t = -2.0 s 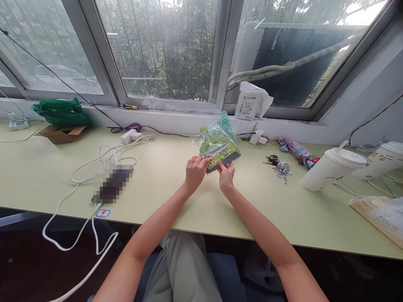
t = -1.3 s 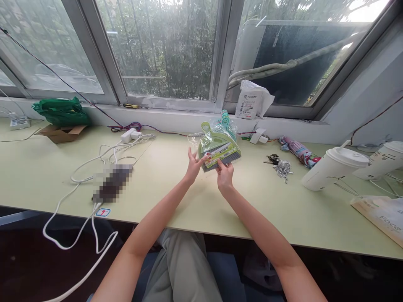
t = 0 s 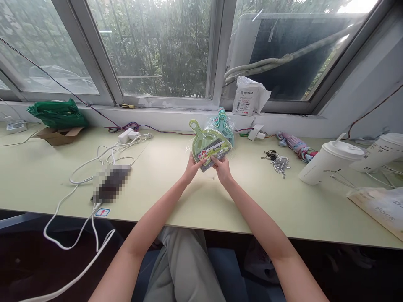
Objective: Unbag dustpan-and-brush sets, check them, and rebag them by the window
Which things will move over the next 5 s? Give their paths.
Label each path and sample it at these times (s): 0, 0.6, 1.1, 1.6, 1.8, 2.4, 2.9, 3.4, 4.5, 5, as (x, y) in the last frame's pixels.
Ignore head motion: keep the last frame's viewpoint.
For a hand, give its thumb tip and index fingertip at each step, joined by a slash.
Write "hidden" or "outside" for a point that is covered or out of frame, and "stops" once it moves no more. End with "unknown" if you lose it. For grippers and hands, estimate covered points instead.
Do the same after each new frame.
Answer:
green dustpan and brush set: (208, 145) (207, 146) (207, 147) (199, 150) (199, 151) (203, 153) (204, 149) (186, 143) (177, 123) (179, 122)
clear plastic bag: (209, 146) (208, 147) (208, 147) (199, 152) (199, 153) (203, 154) (204, 150) (186, 144) (178, 124) (179, 123)
left hand: (207, 158)/(201, 149) (204, 157)/(200, 151) (203, 158)/(198, 152) (192, 156)/(193, 153) (193, 159)/(195, 156) (198, 161)/(197, 154) (195, 160)/(193, 155) (175, 152)/(174, 151) (170, 131)/(167, 126) (168, 136)/(165, 132)
right hand: (212, 156)/(215, 154) (211, 157)/(213, 154) (210, 159)/(211, 156) (221, 159)/(219, 149) (220, 157)/(216, 154) (219, 159)/(219, 150) (219, 159)/(219, 151) (202, 154)/(201, 147) (189, 130)/(189, 125) (189, 139)/(185, 134)

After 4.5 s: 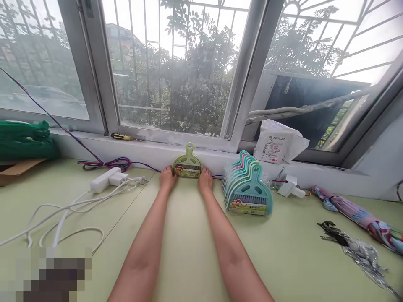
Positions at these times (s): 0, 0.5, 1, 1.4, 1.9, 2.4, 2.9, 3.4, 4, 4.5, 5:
light blue dustpan: (251, 191) (251, 191) (251, 191) (254, 194) (253, 239) (241, 231) (246, 234) (237, 243) (267, 248) (257, 240) (234, 242)
light blue hand brush: (251, 195) (251, 195) (251, 195) (254, 196) (252, 238) (241, 228) (244, 233) (236, 240) (265, 245) (257, 237) (236, 244)
colorful paper label: (247, 208) (247, 208) (247, 208) (252, 209) (253, 260) (246, 247) (250, 251) (250, 258) (279, 257) (264, 248) (339, 251)
clear plastic bag: (250, 194) (250, 194) (250, 194) (255, 195) (258, 249) (252, 248) (262, 257) (250, 262) (167, 226) (139, 256) (139, 256)
left hand: (175, 173)/(172, 166) (173, 182)/(169, 175) (200, 230)/(200, 230) (200, 224)/(200, 225) (243, 254)/(239, 239) (232, 250)/(223, 227) (219, 227)/(221, 237) (195, 216)/(200, 220) (163, 215)/(166, 214) (195, 223)/(203, 230) (222, 229)/(220, 243)
right hand: (202, 174)/(201, 167) (205, 192)/(200, 184) (281, 211)/(286, 207) (276, 209)/(277, 209) (275, 238)/(277, 241) (270, 256)/(262, 270) (267, 256)/(275, 251) (274, 264)/(273, 247) (294, 260)/(290, 244) (275, 252)/(278, 242) (327, 240)/(318, 258)

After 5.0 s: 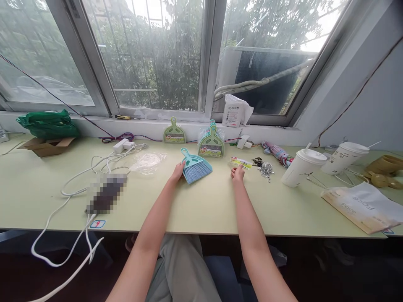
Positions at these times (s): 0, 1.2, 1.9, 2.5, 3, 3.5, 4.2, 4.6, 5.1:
light blue dustpan: (194, 166) (191, 173) (197, 177) (215, 185) (214, 185) (210, 183) (190, 163) stops
light blue hand brush: (195, 167) (221, 183) (219, 177) (218, 185) (217, 186) (213, 185) (191, 163) stops
colorful paper label: (241, 164) (233, 169) (233, 169) (233, 169) (233, 169) (233, 169) (211, 170) (209, 171) (214, 166)
left hand: (187, 160)/(187, 167) (179, 164)/(179, 169) (190, 170)/(187, 172) (202, 177)/(203, 168) (201, 176)/(205, 175) (199, 172)/(203, 168) (188, 164)/(184, 161) stops
right hand: (238, 161)/(232, 168) (224, 168)/(223, 172) (216, 169)/(218, 169) (210, 177)/(212, 175) (208, 177)/(210, 177) (208, 174)/(210, 173) (219, 173)/(214, 171) (214, 173)/(211, 170) (214, 165)/(215, 164)

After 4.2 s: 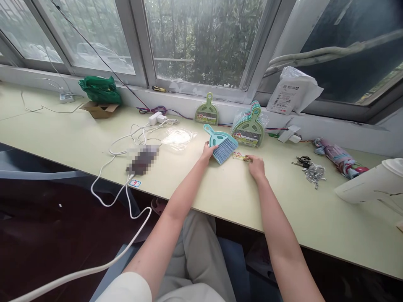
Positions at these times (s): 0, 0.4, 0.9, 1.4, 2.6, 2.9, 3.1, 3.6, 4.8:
light blue dustpan: (220, 144) (220, 144) (219, 146) (227, 144) (239, 146) (238, 147) (239, 148) (233, 152) (236, 143)
light blue hand brush: (222, 145) (221, 145) (221, 147) (227, 143) (239, 145) (238, 146) (239, 147) (233, 151) (237, 142)
colorful paper label: (242, 157) (239, 158) (248, 153) (235, 148) (246, 150) (244, 151) (244, 151) (240, 154) (241, 147)
clear plastic bag: (179, 138) (179, 138) (179, 138) (179, 138) (201, 146) (196, 142) (204, 142) (204, 139) (228, 125)
left hand: (218, 145)/(214, 142) (218, 145)/(212, 141) (219, 144)/(214, 141) (228, 149)/(222, 145) (191, 148)/(198, 148) (210, 145)/(212, 140) (213, 153)/(217, 155) (207, 149)/(207, 149) (217, 135)/(207, 129)
right hand: (251, 162)/(245, 158) (244, 161)/(241, 156) (248, 152)/(248, 151) (225, 156)/(226, 147) (245, 152)/(249, 148) (243, 153)/(247, 148) (243, 153)/(248, 148) (240, 155)/(242, 150) (240, 150)/(243, 148)

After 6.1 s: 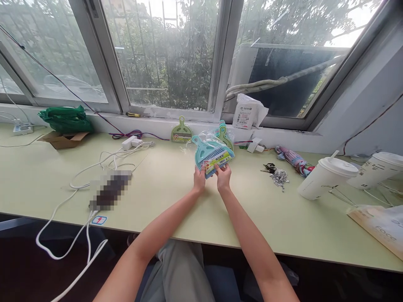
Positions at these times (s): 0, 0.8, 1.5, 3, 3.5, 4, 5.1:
light blue dustpan: (213, 154) (219, 152) (214, 148) (212, 157) (202, 156) stops
light blue hand brush: (213, 154) (219, 152) (214, 147) (213, 157) (202, 156) (202, 160) (204, 158)
colorful paper label: (216, 161) (222, 158) (218, 158) (215, 164) (204, 162) (204, 165) (202, 166)
clear plastic bag: (207, 146) (215, 147) (214, 148) (212, 159) (202, 157) stops
left hand: (206, 164)/(205, 162) (211, 163)/(213, 160) (190, 154)/(207, 152) (208, 166)/(204, 159) (194, 163)/(196, 160) (194, 166)/(197, 163) (189, 163)/(188, 159)
right hand: (215, 163)/(220, 160) (223, 161)/(226, 157) (216, 161)/(219, 157) (214, 166)/(215, 167) (222, 166)/(217, 159) (221, 164)/(217, 163) (213, 169)/(218, 166)

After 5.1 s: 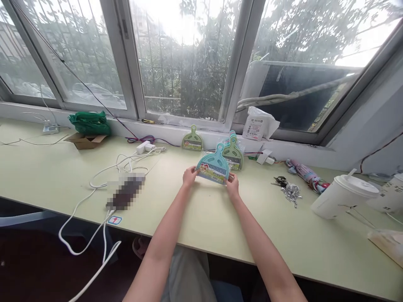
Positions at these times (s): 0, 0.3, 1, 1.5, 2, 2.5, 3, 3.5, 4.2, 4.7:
light blue dustpan: (214, 166) (194, 160) (192, 142) stops
light blue hand brush: (214, 167) (194, 161) (192, 143) stops
colorful paper label: (212, 174) (194, 168) (191, 148) stops
clear plastic bag: (214, 167) (194, 160) (192, 142) stops
bagged green dustpan and brush set: (232, 155) (232, 155) (232, 155) (232, 155) (232, 155) (234, 176) (230, 159) (231, 150) (230, 152) (227, 161)
left hand: (199, 170)/(199, 167) (182, 165)/(182, 165) (182, 147)/(176, 141) (181, 146)/(176, 142) (214, 174)/(213, 176) (221, 179)/(217, 170) (219, 162)/(217, 156) (220, 154)/(218, 147) (218, 158)/(215, 158) (219, 165)/(215, 163)
right hand: (223, 179)/(228, 175) (206, 168)/(207, 163) (201, 148)/(203, 142) (197, 147)/(196, 140) (225, 173)/(226, 163) (242, 183)/(248, 171) (237, 165)/(245, 163) (237, 156)/(244, 153) (241, 159)/(243, 160) (243, 165)/(240, 166)

